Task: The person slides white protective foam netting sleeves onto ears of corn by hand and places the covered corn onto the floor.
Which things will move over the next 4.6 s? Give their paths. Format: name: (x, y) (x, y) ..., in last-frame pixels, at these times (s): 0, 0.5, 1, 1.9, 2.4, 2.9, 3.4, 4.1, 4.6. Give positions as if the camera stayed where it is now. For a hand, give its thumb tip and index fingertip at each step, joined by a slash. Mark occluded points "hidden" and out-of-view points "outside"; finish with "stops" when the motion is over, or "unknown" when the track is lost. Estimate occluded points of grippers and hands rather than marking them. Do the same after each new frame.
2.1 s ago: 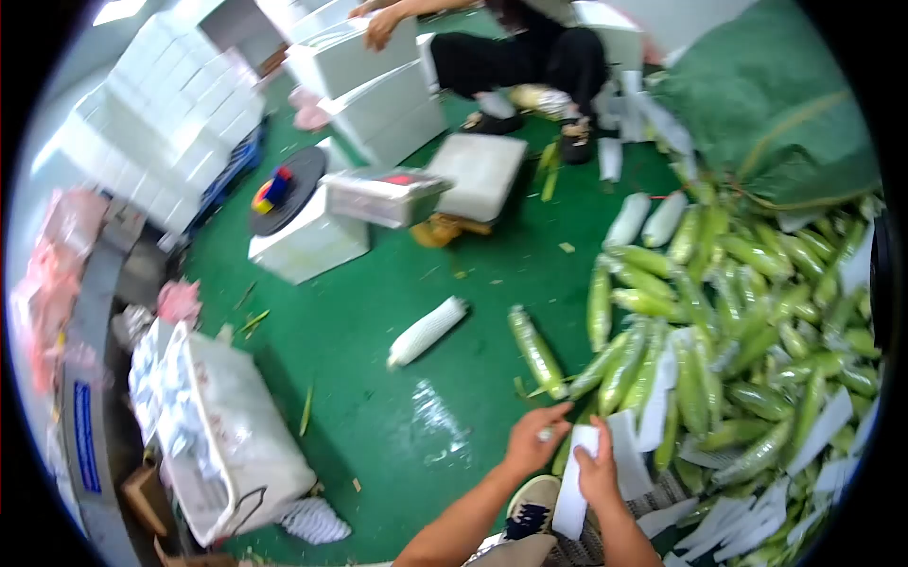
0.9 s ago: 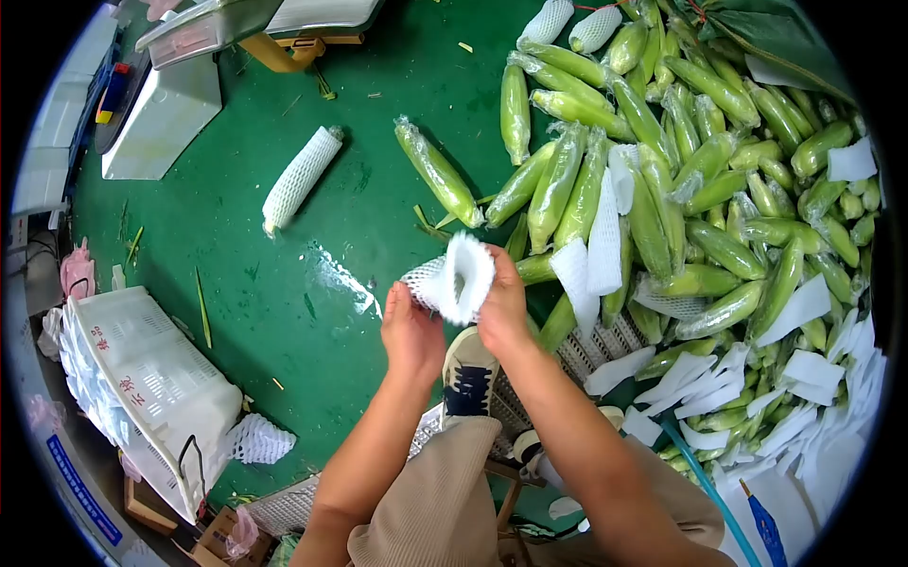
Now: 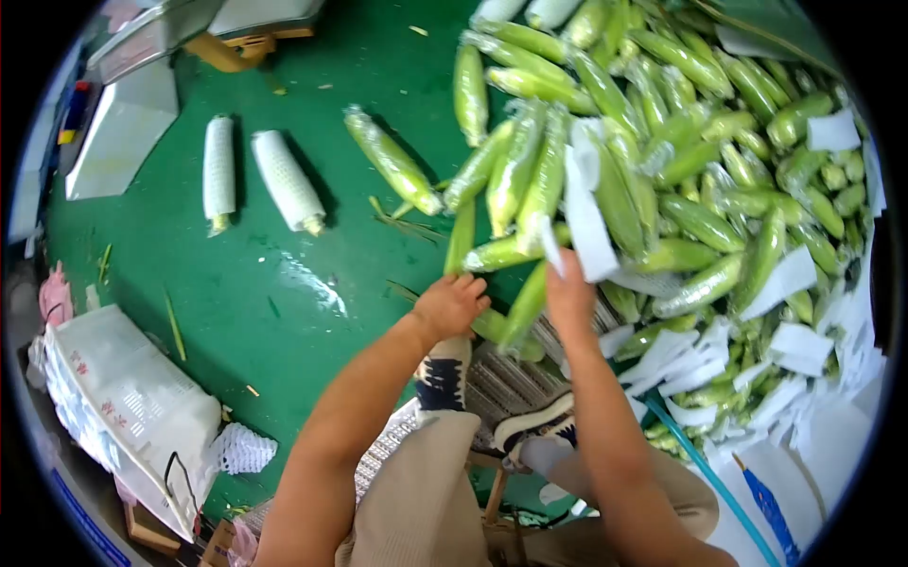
plastic-wrapped ear of corn: (494, 327) (408, 272) (447, 285) (456, 274) (435, 286) (433, 299) (333, 122) stops
white foam net sleeve: (552, 248) (455, 323) (467, 339) (548, 274) (471, 282) (435, 295) (330, 110) stops
plastic-wrapped ear of corn: (525, 305) (525, 305) (525, 305) (525, 305) (525, 305) (525, 305) (525, 305) (484, 286) (406, 298)
white foam net sleeve: (587, 220) (587, 220) (587, 220) (587, 220) (587, 220) (587, 220) (587, 220) (495, 344) (388, 356)
left hand: (472, 322)/(483, 301) (442, 261)/(424, 252) (482, 285)/(482, 265) (480, 283)/(478, 274) (405, 277)/(414, 275) (424, 280)/(418, 274) (469, 292)/(468, 268) (498, 289)/(496, 255) (428, 300)/(419, 294)
right hand: (551, 266)/(557, 251) (450, 309)/(460, 273) (502, 286)/(487, 253) (496, 254)/(485, 244) (468, 262)/(465, 253) (462, 262)/(457, 262) (531, 271)/(571, 262) (564, 313)/(533, 298) (448, 287)/(462, 285)

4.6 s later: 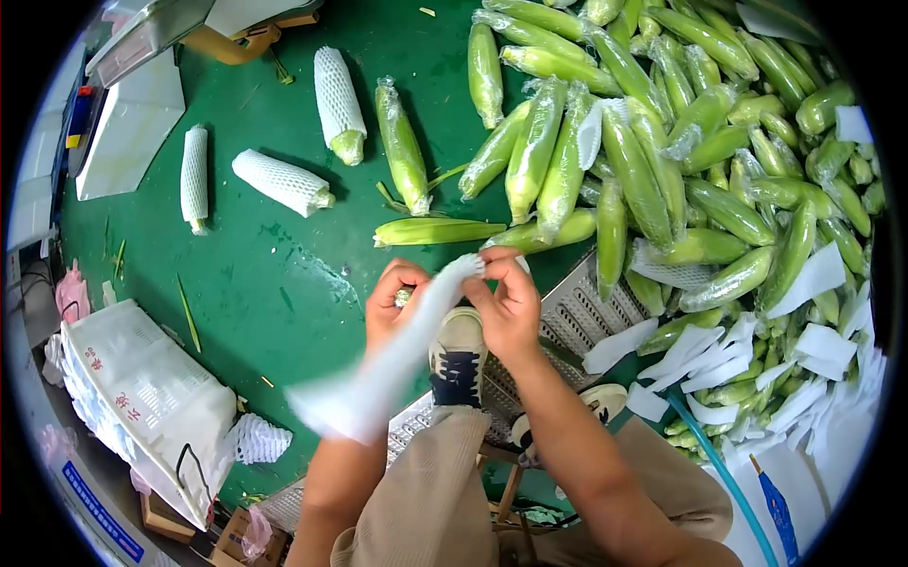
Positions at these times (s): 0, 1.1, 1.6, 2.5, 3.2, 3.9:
plastic-wrapped ear of corn: (406, 296) (413, 314) (402, 300) (354, 177) stops
white foam net sleeve: (390, 357) (425, 303) (407, 298) (356, 178) stops
plastic-wrapped ear of corn: (402, 147) (402, 147) (402, 147) (426, 148) (457, 262) (473, 291)
white foam net sleeve: hidden hidden hidden (608, 207) (479, 298) (520, 229)
left hand: (440, 293)/(431, 287) (392, 317)/(394, 312) (414, 300)/(405, 283) (445, 172)/(421, 128) (492, 261)/(481, 245) (498, 296)/(500, 273)
right hand: (460, 280)/(475, 277) (447, 279)/(445, 275) (448, 270)/(446, 264) (662, 243)/(666, 219) (537, 249)/(556, 262) (518, 245)/(516, 223)

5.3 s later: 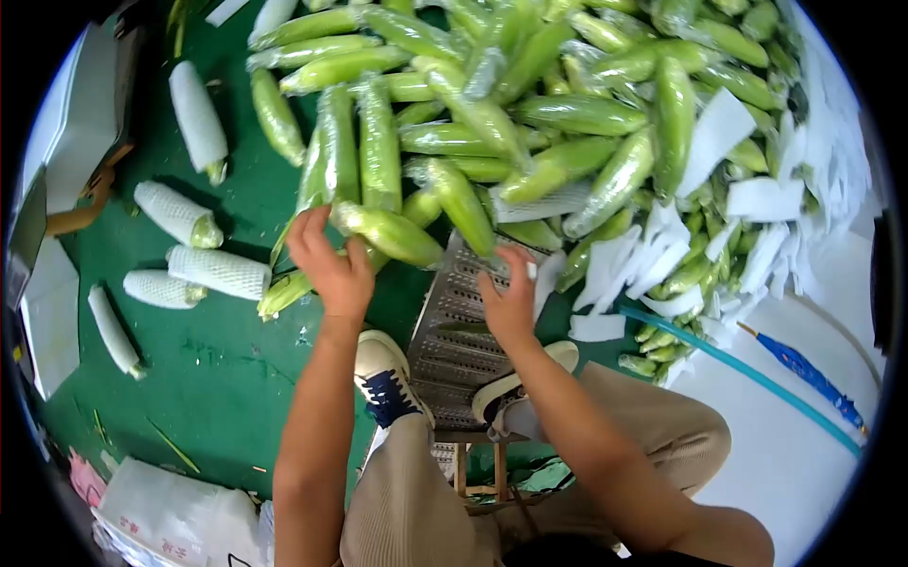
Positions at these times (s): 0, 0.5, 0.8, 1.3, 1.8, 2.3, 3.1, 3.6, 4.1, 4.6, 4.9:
plastic-wrapped ear of corn: (387, 234) (374, 233) (339, 300) (301, 323) (316, 319) (312, 320) (226, 177) stops
white foam net sleeve: (546, 281) (520, 316) (425, 340) (346, 369) (390, 393) (291, 345) (219, 177) stops
plastic-wrapped ear of corn: (411, 215) (411, 215) (411, 215) (411, 215) (411, 215) (411, 215) (411, 215) (399, 238) (370, 294) (347, 301) (371, 310)
white foam net sleeve: hidden hidden hidden hidden hidden hidden (602, 272) (605, 266) (372, 380) (326, 399) (421, 305)
left hand: (344, 235)/(326, 211) (441, 281)/(445, 265) (364, 285)/(350, 273) (318, 305)/(306, 299) (313, 328)/(298, 305) (263, 339)/(281, 311) (297, 306)/(289, 305) (371, 295)/(358, 262) (386, 293)/(374, 264) (360, 309)/(339, 282) (370, 328)/(371, 298)
right hand: (485, 271)/(501, 254) (520, 308)/(532, 282) (420, 332)/(422, 272) (327, 325)/(317, 295) (332, 320)/(324, 288) (316, 285)/(313, 277) (330, 275)/(326, 257) (582, 271)/(600, 270) (402, 301)/(387, 268) (368, 336)/(406, 335) (400, 273)/(407, 276)

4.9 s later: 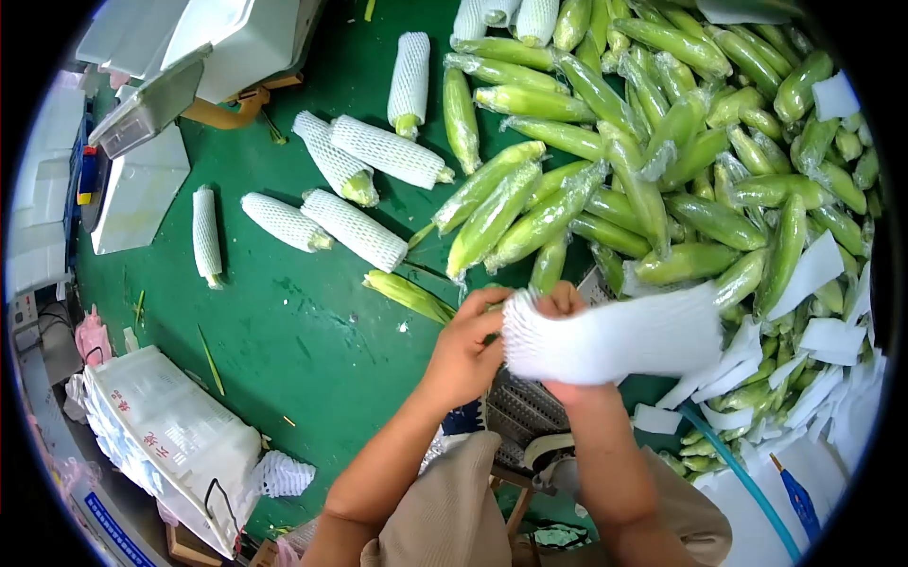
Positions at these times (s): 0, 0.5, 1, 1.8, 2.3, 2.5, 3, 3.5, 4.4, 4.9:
plastic-wrapped ear of corn: (511, 326) (475, 318) (499, 318) (469, 352) (381, 185) stops
white foam net sleeve: (610, 335) (481, 325) (512, 319) (469, 358) (380, 179) stops
plastic-wrapped ear of corn: (549, 261) (549, 261) (549, 261) (549, 261) (549, 261) (549, 261) (535, 297) (537, 330) (554, 330) (524, 334)
white foam net sleeve: hidden (658, 419) (658, 419) (658, 419) (658, 419) (658, 419) (668, 417) (567, 379) (636, 331) (526, 338)
left hand: (510, 341)/(525, 316) (444, 301)/(455, 293) (459, 298)/(462, 303) (456, 316)/(457, 325) (447, 288)/(442, 287) (530, 302)/(506, 274) (499, 333)/(493, 302) (562, 337)/(567, 303) (557, 341)/(572, 321) (503, 302)/(507, 306)
right hand: (568, 305)/(568, 309) (507, 291)/(513, 306) (514, 301)/(513, 302) (504, 318)/(499, 316) (490, 284)/(505, 259) (652, 369)/(662, 372) (650, 407)/(657, 415) (560, 400)/(533, 373) (594, 309)/(597, 296) (548, 308)/(546, 305)

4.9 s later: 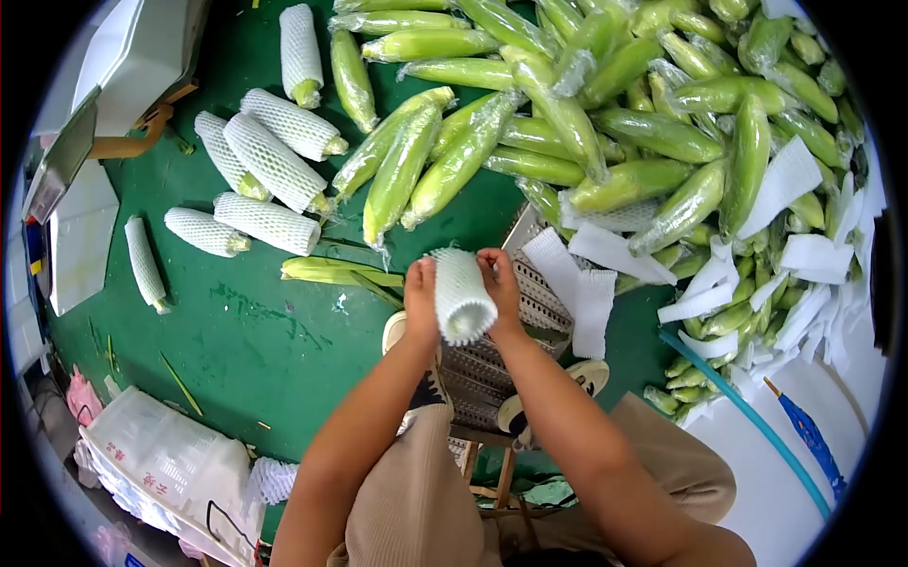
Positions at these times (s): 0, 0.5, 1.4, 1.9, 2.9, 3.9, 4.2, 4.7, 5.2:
plastic-wrapped ear of corn: (460, 291) (321, 79) stops
white foam net sleeve: (463, 295) (317, 71) stops
plastic-wrapped ear of corn: (400, 173) (400, 173) (432, 267) (348, 269) (375, 280) (261, 63) stops
white foam net sleeve: (621, 252) (621, 252) (473, 326) (395, 354) (376, 283) (251, 61) stops
plastic-wrapped ear of corn: (460, 160) (460, 160) (460, 160) (460, 160) (460, 160) (488, 110) (423, 247) (392, 275) (401, 255)
white foam net sleeve: (592, 313) (592, 313) (592, 313) (592, 313) (592, 313) (562, 266) (496, 312) (416, 337) (390, 335)
left hand: (430, 260)/(437, 264) (417, 273)/(415, 255) (458, 267)/(462, 220) (380, 266)/(364, 254) (328, 277)/(340, 280) (508, 122)/(504, 89) (436, 240)/(433, 219) (425, 254)/(422, 241) (416, 244)/(410, 236)
right hand: (479, 258)/(477, 255) (422, 241)/(434, 222) (464, 272)/(467, 215) (395, 279)/(414, 271) (393, 241)/(400, 239) (565, 277)/(579, 269) (490, 278)/(505, 235) (431, 279)/(439, 244) (439, 282)/(465, 275)

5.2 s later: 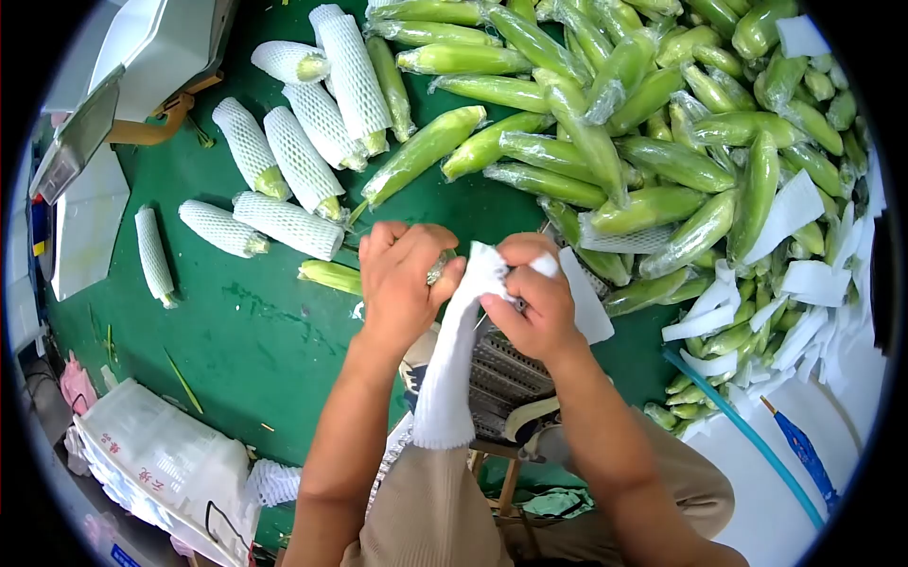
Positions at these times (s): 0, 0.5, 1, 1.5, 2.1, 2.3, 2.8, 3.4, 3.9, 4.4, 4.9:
plastic-wrapped ear of corn: (438, 268) (434, 278) (426, 269) (446, 264) (366, 208) (272, 101) stops
white foam net sleeve: (454, 347) (466, 350) (426, 328) (541, 247) (364, 205) (275, 91) stops
plastic-wrapped ear of corn: (423, 155) (423, 155) (423, 155) (423, 155) (423, 155) (423, 155) (426, 151) (439, 253) (456, 274) (457, 287) (370, 248)
white foam net sleeve: (587, 298) (587, 298) (587, 298) (587, 298) (587, 298) (587, 298) (558, 307) (482, 324) (541, 347) (461, 286) (385, 249)
left hand: (456, 259)/(452, 251) (465, 274)/(465, 251) (452, 255)/(443, 244) (412, 268)/(438, 253) (368, 240)/(355, 228) (414, 257)/(413, 251) (408, 209)/(382, 172) (480, 243)/(472, 228) (462, 296)/(474, 274) (410, 269)/(423, 268) (400, 265)/(385, 251)
right hand: (479, 296)/(505, 291) (472, 277)/(485, 261) (462, 303)/(486, 291) (504, 245)/(497, 226) (423, 201)/(404, 199) (459, 221)/(468, 203) (547, 301)/(564, 291) (492, 287)/(484, 221) (507, 239)/(501, 236) (473, 256)/(480, 254) (443, 237)/(447, 239)

